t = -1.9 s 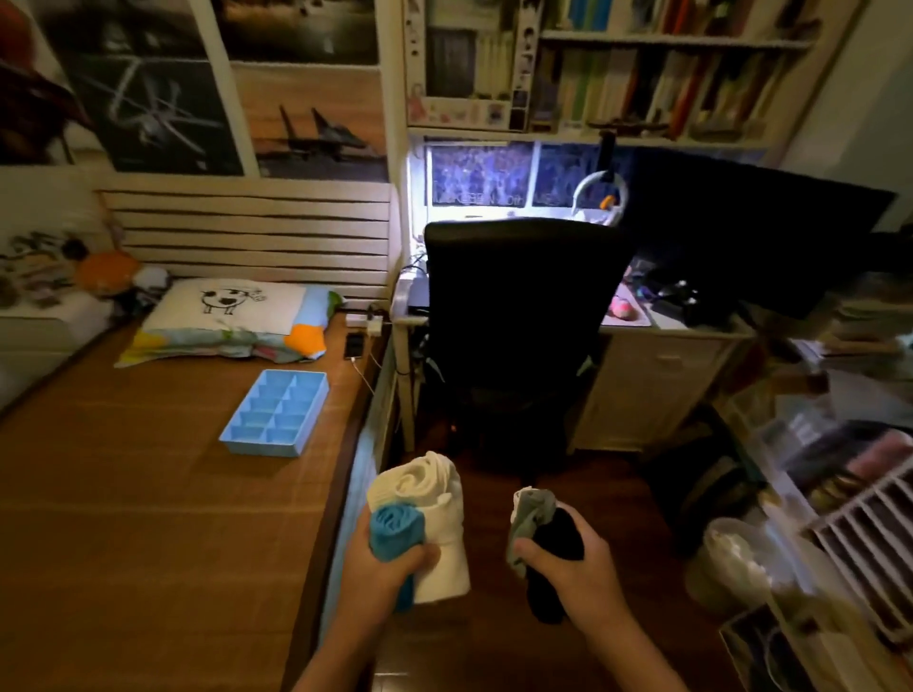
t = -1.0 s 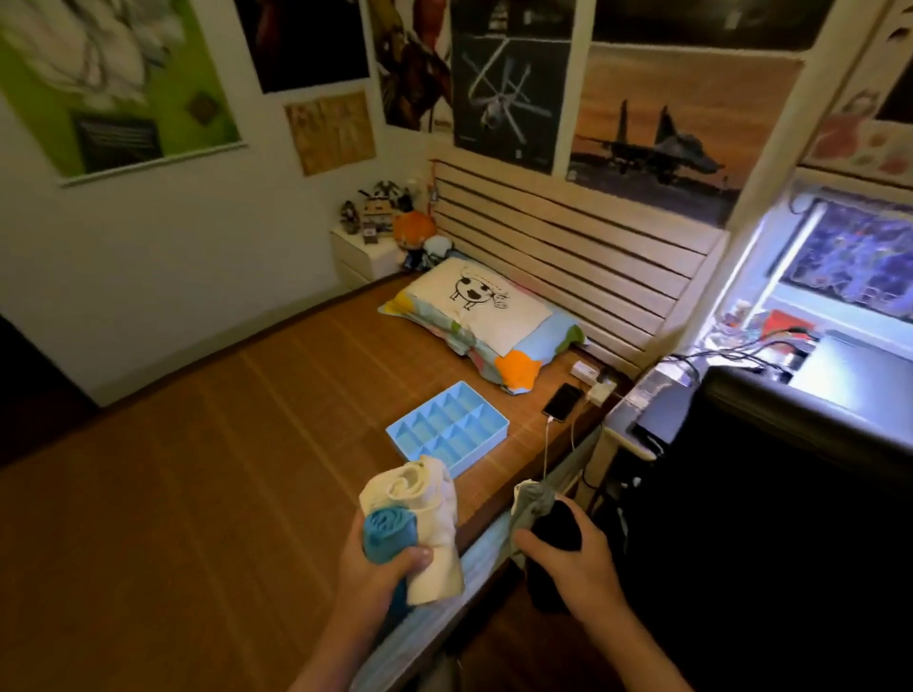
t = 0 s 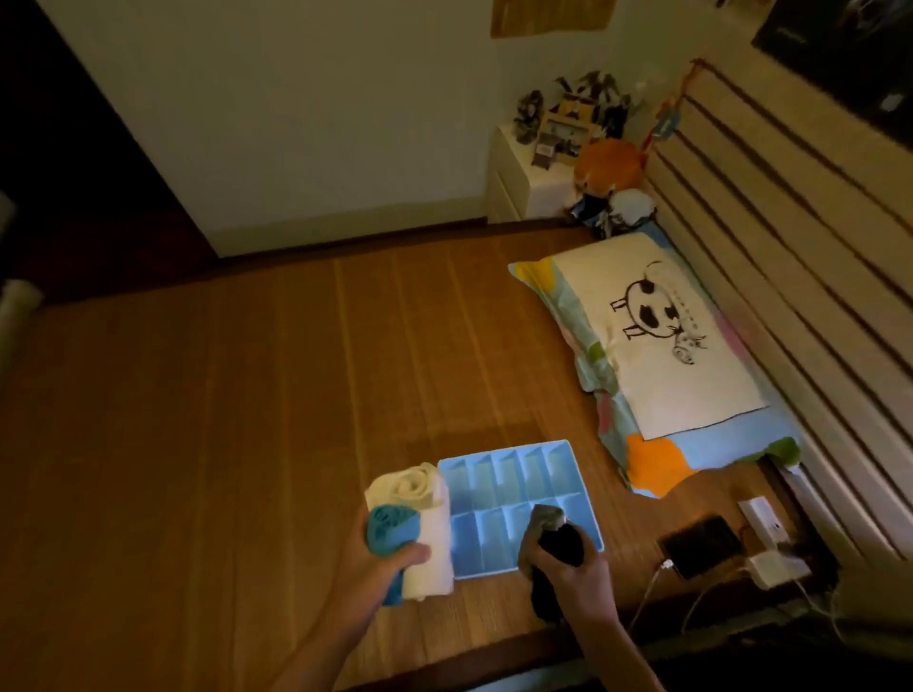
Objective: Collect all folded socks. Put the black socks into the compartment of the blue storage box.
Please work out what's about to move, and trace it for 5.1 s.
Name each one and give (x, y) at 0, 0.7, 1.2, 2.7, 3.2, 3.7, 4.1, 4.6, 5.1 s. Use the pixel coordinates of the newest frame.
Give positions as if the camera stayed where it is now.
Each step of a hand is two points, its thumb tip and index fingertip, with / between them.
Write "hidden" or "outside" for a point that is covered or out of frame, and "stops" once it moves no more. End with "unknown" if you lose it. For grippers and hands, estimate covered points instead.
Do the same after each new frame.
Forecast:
black socks: (556, 565) (428, 590) (419, 558) (462, 492) (447, 466) (446, 470) (451, 472) stops
smiley face socks: (429, 542) (389, 572) (384, 552) stops
plain white ribbed socks: (398, 489) (369, 541) (357, 528) (355, 521) stops
blue socks: (392, 535) (370, 563) (349, 556) (348, 581) stops
gray socks: (539, 531) (416, 569) (409, 537) hidden (419, 548) stops
white socks with red trim: hidden (430, 561) (428, 535) (437, 565) stops
left hand: (430, 556)/(401, 505) (393, 573)/(378, 545) (365, 556)/(358, 540) (443, 506)/(446, 484) (440, 493)/(443, 477) (438, 485)/(438, 464) (444, 479)/(446, 463) (452, 489)/(447, 465) (454, 489)/(447, 461)
right hand: (525, 556)/(540, 538) (408, 589)/(412, 579) (398, 556)/(423, 530) (449, 489)/(458, 482) (436, 477)/(459, 458) (452, 478)/(457, 462) (456, 479)/(460, 468) (452, 477)/(465, 463) (457, 492)/(462, 470)

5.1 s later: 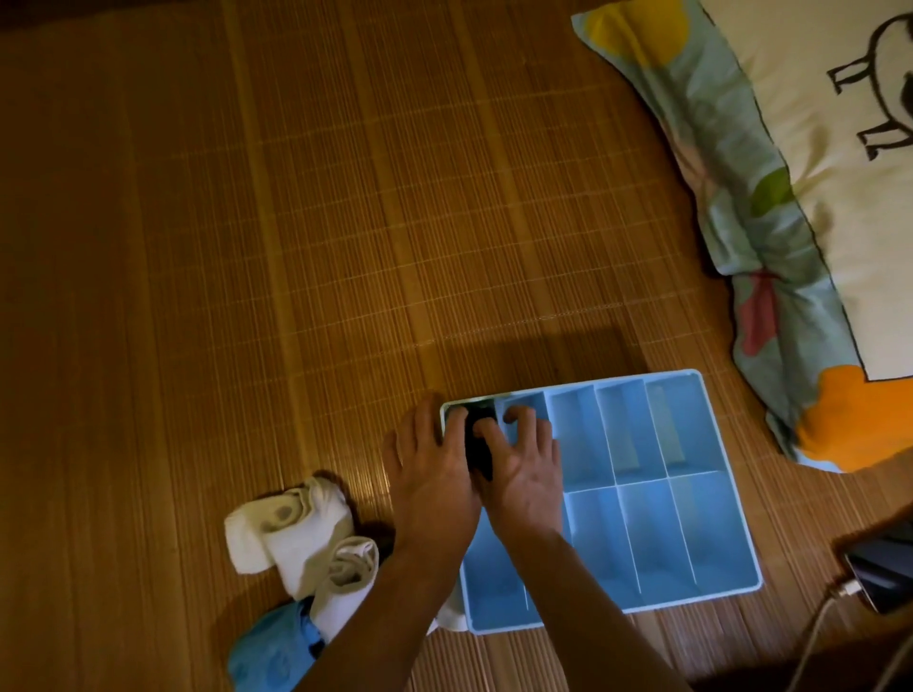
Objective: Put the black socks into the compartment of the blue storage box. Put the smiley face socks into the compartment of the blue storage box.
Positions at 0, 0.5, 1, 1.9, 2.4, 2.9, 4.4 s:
smiley face socks: (344, 582) (345, 588) (346, 594) (360, 621) (442, 637) (484, 647) (456, 621)
left hand: (474, 470)/(459, 415) (373, 514)/(378, 475) (340, 640)/(334, 583) (324, 602)/(353, 575) (402, 619)/(348, 529) outside/(463, 597) (489, 605)/(487, 570)
right hand: (478, 473)/(487, 433) (431, 553)/(433, 542) (358, 579)/(375, 547) (357, 620)/(320, 602) (492, 645)/(451, 632) (567, 644)/(547, 616) (453, 670)/(449, 627)

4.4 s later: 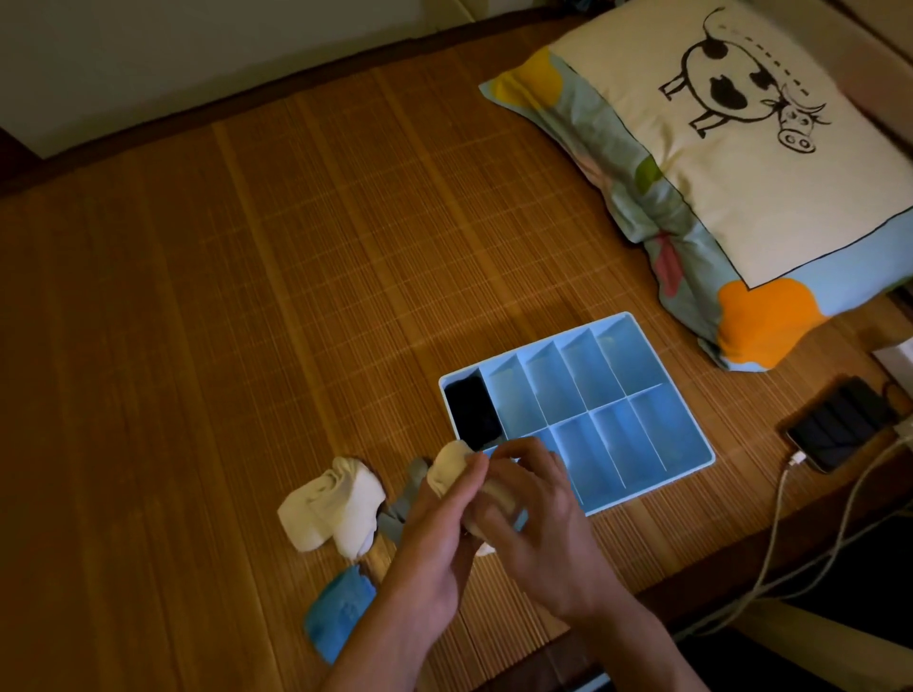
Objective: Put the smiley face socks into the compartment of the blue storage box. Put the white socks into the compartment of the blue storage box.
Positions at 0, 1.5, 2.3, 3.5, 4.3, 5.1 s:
smiley face socks: (471, 485) (493, 376) (499, 385) stops
plain white ribbed socks: (332, 507) (332, 507) (352, 504) (360, 486) (459, 399) (485, 427)
left hand: (489, 461)/(488, 458) (435, 409)/(451, 404) (310, 474)/(326, 467) (318, 479)/(327, 465) (456, 435)/(446, 379) (436, 429)/(439, 415)
right hand: (471, 498)/(465, 482) (496, 386)/(504, 369) (392, 477)/(385, 469) (366, 459)/(343, 456) (434, 424)/(439, 395) (538, 425)/(533, 449)

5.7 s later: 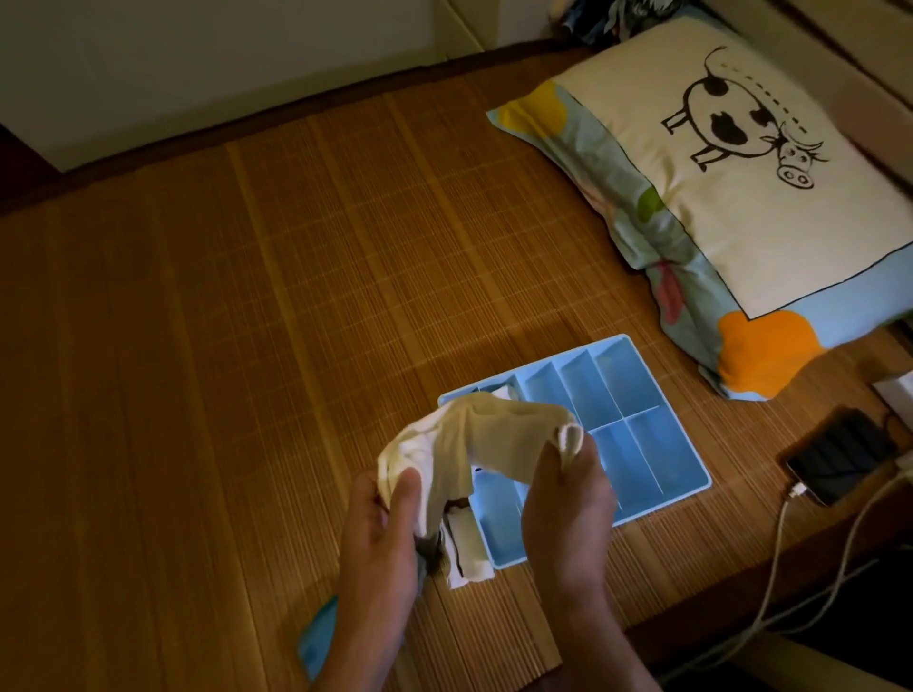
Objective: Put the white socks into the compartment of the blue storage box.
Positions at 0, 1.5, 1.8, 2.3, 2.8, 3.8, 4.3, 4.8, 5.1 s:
plain white ribbed socks: (471, 442) (449, 507) (450, 515) (437, 513) (457, 512) (495, 478) (545, 377) (536, 368) (536, 365)
left hand: (409, 461)/(412, 463) (446, 488)/(448, 470) (449, 490)/(452, 475) (437, 487)/(436, 450) (467, 495)/(465, 486) (507, 456)/(502, 473) (497, 395)/(517, 415) (507, 387)/(527, 401) (534, 396)/(552, 396)
right hand: (560, 441)/(544, 435) (471, 453)/(469, 433) (475, 490)/(466, 456) (468, 495)/(463, 462) (470, 535)/(483, 479) (501, 507)/(505, 426) (532, 392)/(561, 391) (541, 393)/(549, 387) (545, 390)/(548, 385)

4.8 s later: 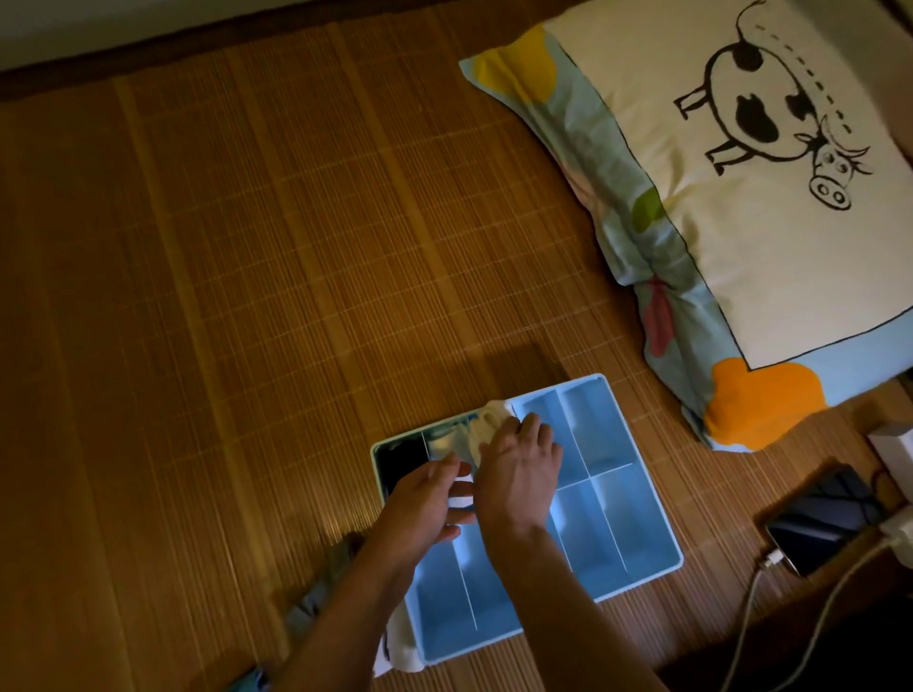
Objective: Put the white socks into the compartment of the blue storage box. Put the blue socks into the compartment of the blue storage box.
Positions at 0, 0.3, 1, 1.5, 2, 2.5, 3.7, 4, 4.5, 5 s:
plain white ribbed socks: (491, 425) (489, 429) (499, 439) (500, 439) (502, 449) (500, 447) (509, 464) stops
blue socks: (247, 682) (247, 682) (247, 682) (247, 682) (247, 682) (247, 682) outside outside outside (330, 658)
left hand: (451, 452)/(476, 470) (486, 462)/(506, 467) (480, 465)/(500, 471) (495, 447)/(505, 488) (482, 475)/(500, 488) (500, 458)/(511, 480) outside outside outside/(217, 686) (350, 685)/(341, 640)
right hand: (497, 448)/(506, 439) (502, 444)/(506, 435) (505, 458)/(519, 444) (506, 451)/(519, 433) (502, 492)/(520, 487) (515, 475)/(519, 469) outside/(249, 654) outside/(239, 682) outside (358, 671)/(368, 657)

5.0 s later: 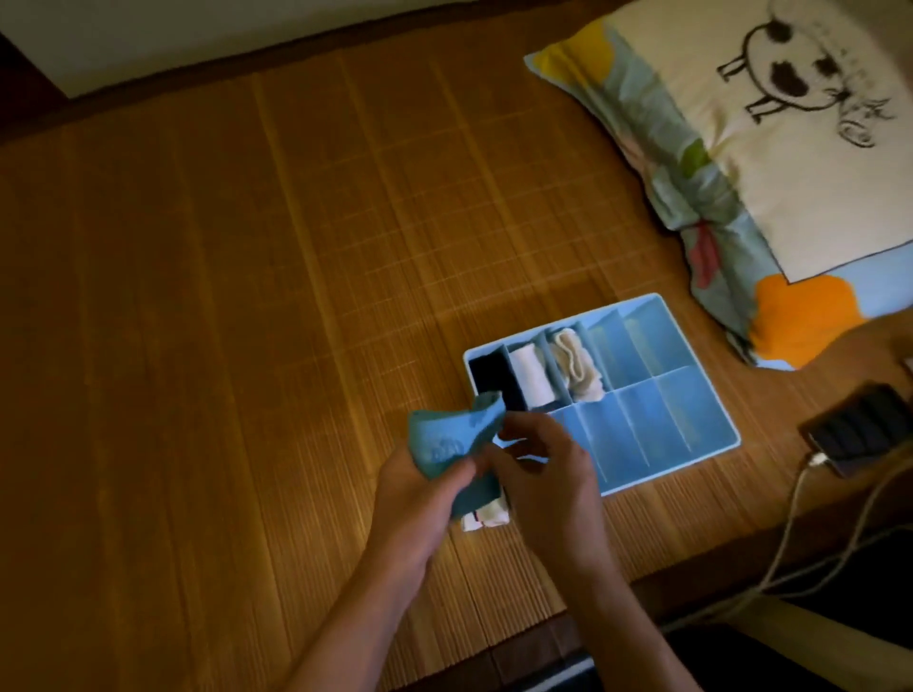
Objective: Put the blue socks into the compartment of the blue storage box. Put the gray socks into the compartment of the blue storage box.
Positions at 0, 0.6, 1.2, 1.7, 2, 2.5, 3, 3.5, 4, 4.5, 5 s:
blue socks: (456, 449) (638, 421) (625, 332) (602, 327) (604, 336) (611, 352) stops
gray socks: (429, 470) (429, 470) (429, 470) (429, 470) (429, 470) (426, 475) (419, 457) (421, 404) (435, 417) (437, 443) (429, 462)
left hand: (478, 456)/(468, 430) (628, 487)/(647, 407) (609, 395)/(578, 364) (584, 376)/(571, 346) (557, 376)/(553, 358) (408, 462)/(402, 452) (428, 468)/(415, 462) (415, 431)/(412, 410) (421, 431)/(408, 413) (444, 446)/(438, 413) (429, 470)/(424, 439)
right hand: (487, 439)/(497, 423) (614, 432)/(634, 452) (612, 342)/(632, 344) (610, 354)/(609, 319) (622, 358)/(617, 342) (466, 438)/(452, 439) (429, 466)/(428, 439) (426, 392)/(415, 407) (484, 415)/(483, 378) (473, 418)/(468, 394) (454, 441)/(458, 455)

